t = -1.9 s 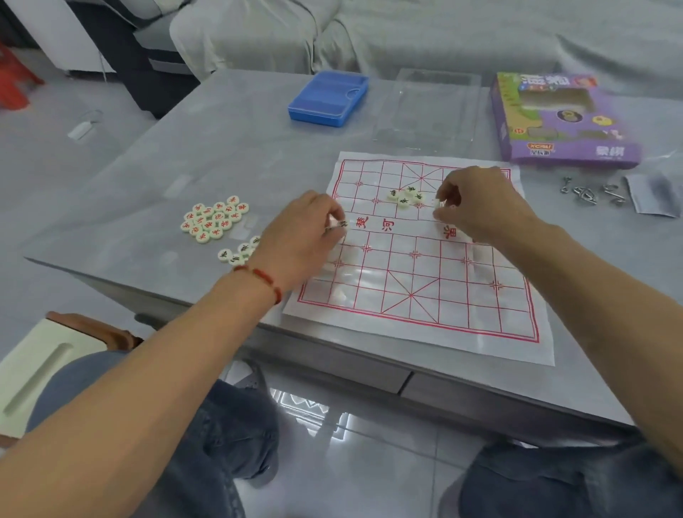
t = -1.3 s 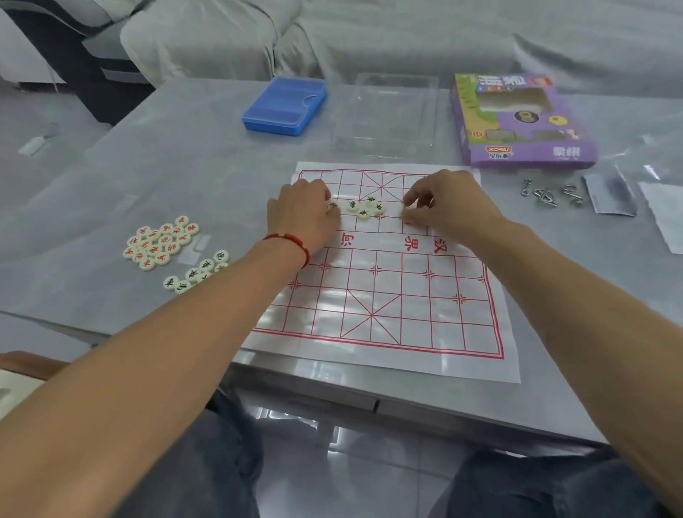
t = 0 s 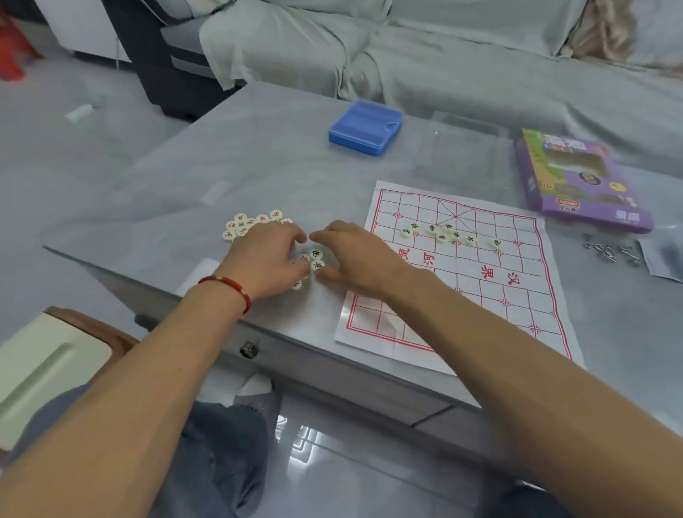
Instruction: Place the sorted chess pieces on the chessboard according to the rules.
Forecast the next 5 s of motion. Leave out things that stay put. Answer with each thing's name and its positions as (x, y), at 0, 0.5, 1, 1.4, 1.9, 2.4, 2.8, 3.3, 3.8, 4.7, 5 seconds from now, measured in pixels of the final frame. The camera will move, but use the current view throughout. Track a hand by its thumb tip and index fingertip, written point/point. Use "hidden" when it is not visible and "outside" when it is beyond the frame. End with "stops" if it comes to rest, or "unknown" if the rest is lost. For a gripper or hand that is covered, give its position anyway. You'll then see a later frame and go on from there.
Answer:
black-lettered chess piece: hidden hidden hidden (358, 222) (418, 205) (420, 214) stops
black-lettered chess piece: hidden hidden hidden (359, 222) (421, 205) (430, 215) stops
black-lettered chess piece: hidden (325, 253) (321, 252) (471, 226) stops
black-lettered chess piece: hidden (325, 253) (321, 252) (471, 226) (476, 229) stops
black-lettered chess piece: hidden hidden hidden hidden hidden hidden hidden (301, 284) (331, 257) (508, 235) (508, 235)
black-lettered chess piece: hidden hidden hidden hidden hidden hidden hidden (302, 284) (332, 257) (519, 241) (518, 241)
black-lettered chess piece: hidden hidden hidden hidden hidden hidden hidden (279, 261) (310, 247) (483, 241) (476, 252)
left hand: (307, 261)/(303, 240) (306, 262)/(307, 248) (309, 250)/(311, 246) (359, 217)/(361, 211) (419, 204)/(424, 193) (412, 187)/(422, 180) (264, 264)/(277, 249) (274, 270)/(279, 245) (303, 253)/(306, 243) (464, 233)/(475, 222) (433, 235)/(447, 226)
right hand: (317, 267)/(311, 234) (324, 249)/(315, 248) (326, 247)/(323, 243) (474, 227)/(470, 222) (508, 196)/(505, 211) (490, 196)/(488, 216) (309, 272)/(301, 252) (305, 292)/(308, 281) (330, 258)/(330, 247) (530, 224)/(521, 234) (476, 238)/(477, 229)

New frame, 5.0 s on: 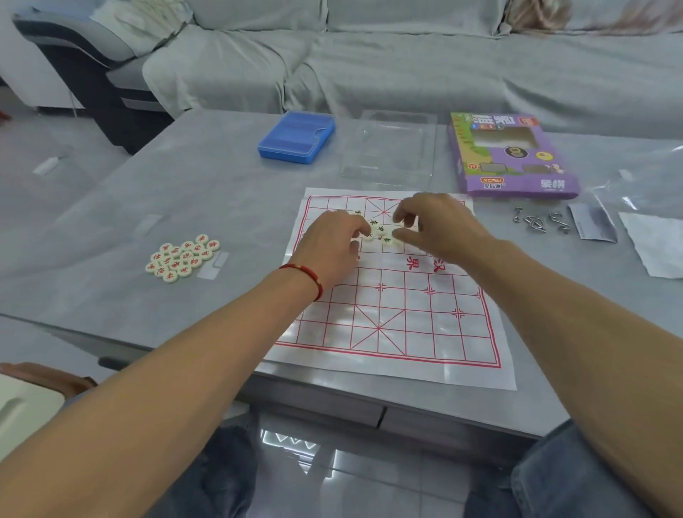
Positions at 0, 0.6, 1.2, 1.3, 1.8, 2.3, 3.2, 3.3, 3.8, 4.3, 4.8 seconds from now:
red-lettered chess piece: hidden hidden hidden hidden (219, 274) (342, 301) hidden hidden hidden (340, 307) (340, 307)
red-lettered chess piece: hidden hidden hidden hidden (222, 275) (352, 306) hidden hidden hidden hidden (357, 311)
red-lettered chess piece: hidden hidden hidden hidden hidden hidden (214, 280) (216, 287) (248, 283) (313, 293) (374, 302)
red-lettered chess piece: hidden hidden hidden hidden hidden hidden (212, 270) (218, 272) (249, 283) (320, 298) (388, 312)
left hand: (352, 235)/(367, 224) (259, 242)/(270, 216) (184, 259)/(184, 228) (170, 263)/(167, 229) (139, 266)/(126, 249) (146, 278)/(141, 270) (146, 278)/(148, 277) (148, 276)/(148, 277) (150, 282)/(145, 276) (140, 286)/(136, 285) (135, 292)/(140, 283)
right hand: (396, 232)/(397, 222) (386, 252)/(373, 232) (215, 269)/(215, 263) (227, 271)/(233, 276) (220, 275)/(227, 272) (331, 307)/(343, 295) (227, 281)/(222, 276) (219, 286)/(211, 270) (246, 284)/(252, 276) (328, 276)/(336, 279) (215, 254)/(189, 242)

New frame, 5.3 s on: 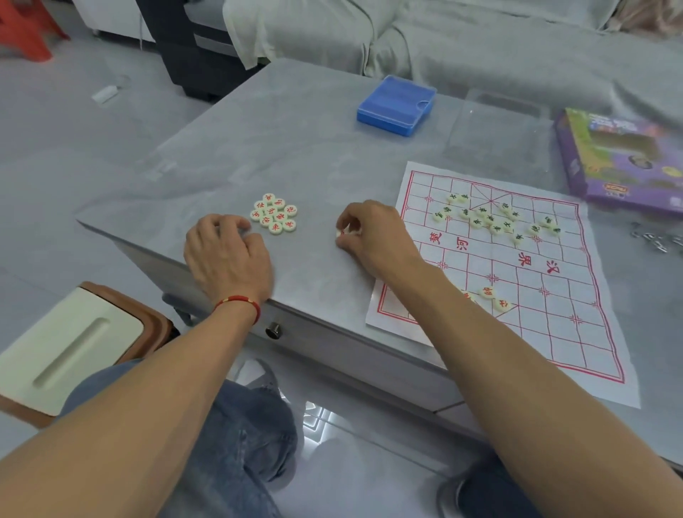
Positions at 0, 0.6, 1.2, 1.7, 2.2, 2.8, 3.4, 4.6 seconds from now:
red-lettered chess piece: (340, 232) (445, 250) (448, 260) (451, 268) stops
red-lettered chess piece: (344, 232) (458, 251) (462, 264) (465, 274) stops
red-lettered chess piece: hidden hidden hidden (286, 233) (330, 247) (490, 271) stops
red-lettered chess piece: hidden hidden hidden (295, 229) (332, 248) (503, 283) stops
red-lettered chess piece: hidden hidden hidden hidden hidden hidden (287, 219) (524, 280)
red-lettered chess piece: hidden hidden hidden hidden hidden hidden (292, 216) (535, 294)
right hand: (343, 237)/(342, 228) (432, 254)/(440, 245) (380, 247)/(381, 239) (298, 246)/(295, 236) (337, 246)/(337, 242) (505, 234)/(500, 234) (296, 236)/(291, 231) (553, 216)/(528, 237)

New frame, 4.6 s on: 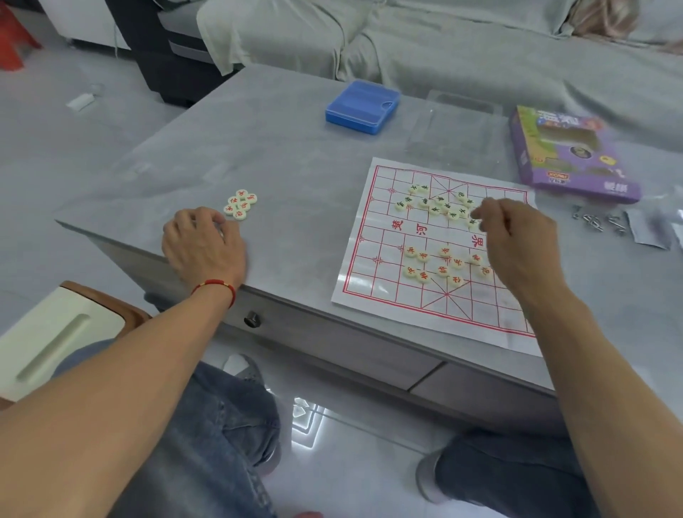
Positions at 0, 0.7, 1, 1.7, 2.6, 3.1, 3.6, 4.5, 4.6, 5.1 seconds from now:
red-lettered chess piece: hidden (251, 202) (296, 243) (384, 249) (383, 254) stops
red-lettered chess piece: hidden hidden (304, 238) (392, 252) (394, 259) stops
red-lettered chess piece: hidden hidden hidden hidden (262, 223) (363, 248) (477, 276) (469, 288) stops
red-lettered chess piece: hidden hidden hidden hidden (269, 224) (368, 252) (481, 283) (478, 301) stops
red-lettered chess piece: hidden hidden hidden hidden (242, 193) (242, 193) (242, 193) (239, 204) (251, 212) (357, 245)
red-lettered chess piece: hidden hidden hidden hidden (235, 200) (235, 200) (235, 200) (235, 206) (248, 214) (350, 236)
left hand: (222, 221)/(220, 223) (221, 226)/(223, 224) (223, 225)/(224, 225) (223, 227)/(223, 224) (213, 234)/(222, 225) (215, 233)/(222, 224) (216, 232)/(220, 223) (220, 231)/(222, 224) (220, 231)/(221, 223) (343, 235)/(344, 221)
right hand: (491, 198)/(475, 219) (259, 226)/(258, 209) (310, 259)/(310, 254) (379, 249)/(377, 235) (269, 239)/(275, 236) (317, 239)/(321, 243) (462, 277)/(470, 265) (251, 208)/(246, 208) (260, 213)/(260, 209) (467, 251)/(464, 248)

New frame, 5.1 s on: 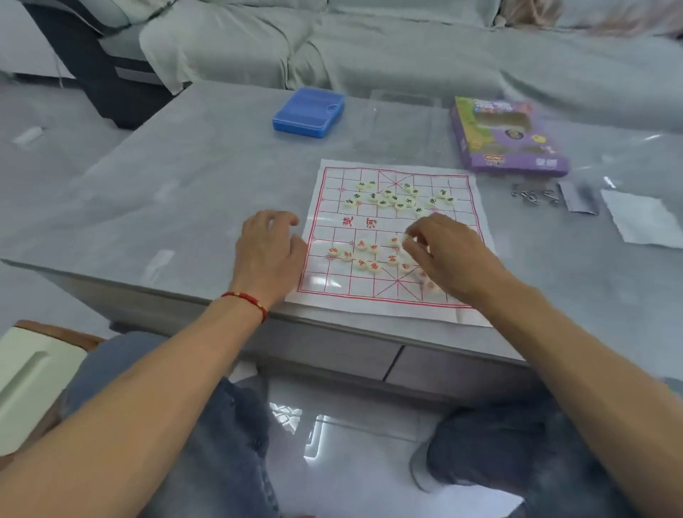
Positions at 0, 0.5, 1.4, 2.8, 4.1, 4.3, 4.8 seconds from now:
red-lettered chess piece: (302, 244) (443, 269) (443, 269) (447, 268) (447, 274) stops
red-lettered chess piece: (290, 236) (439, 249) (439, 249) (439, 249) (477, 242) (471, 250) (471, 255)
left hand: (292, 237)/(293, 223) (302, 237)/(319, 216) (320, 216)/(337, 202) (364, 237)/(361, 227) (367, 236)/(370, 222) (358, 234)/(363, 219) (326, 231)/(341, 212)
right hand: (406, 237)/(406, 235) (453, 245)/(452, 237) (444, 250)/(442, 236) (444, 280)/(447, 266) (469, 254)/(489, 252) (456, 265)/(481, 259) (466, 267)/(471, 257)

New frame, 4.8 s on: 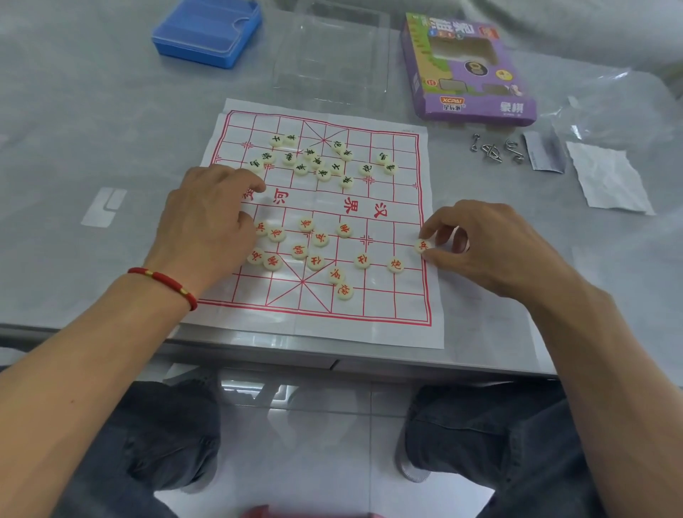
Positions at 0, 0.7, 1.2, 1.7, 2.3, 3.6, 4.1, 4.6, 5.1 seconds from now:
red-lettered chess piece: (316, 262) (316, 262) (316, 262) (316, 262) (316, 262) (316, 262) (316, 262) (316, 262) (277, 299)
red-lettered chess piece: (345, 230) (343, 227) (376, 311) (368, 317) (366, 314) (363, 315) (363, 315) (363, 315) hidden
red-lettered chess piece: (344, 290) (344, 290) (344, 290) (344, 290) (344, 290) (331, 312) (334, 311) (332, 312) hidden
left hand: (234, 212)/(255, 183) (231, 219)/(255, 193) (238, 215)/(258, 196) (251, 202)/(256, 196) stops
right hand: (418, 253)/(424, 238) (346, 232)/(327, 223) (352, 317)/(374, 304) (364, 325)/(370, 298) (359, 321)/(365, 299) (331, 318)/(332, 290) (335, 319)/(332, 296) (310, 267)/(327, 245) (283, 308)/(272, 288)

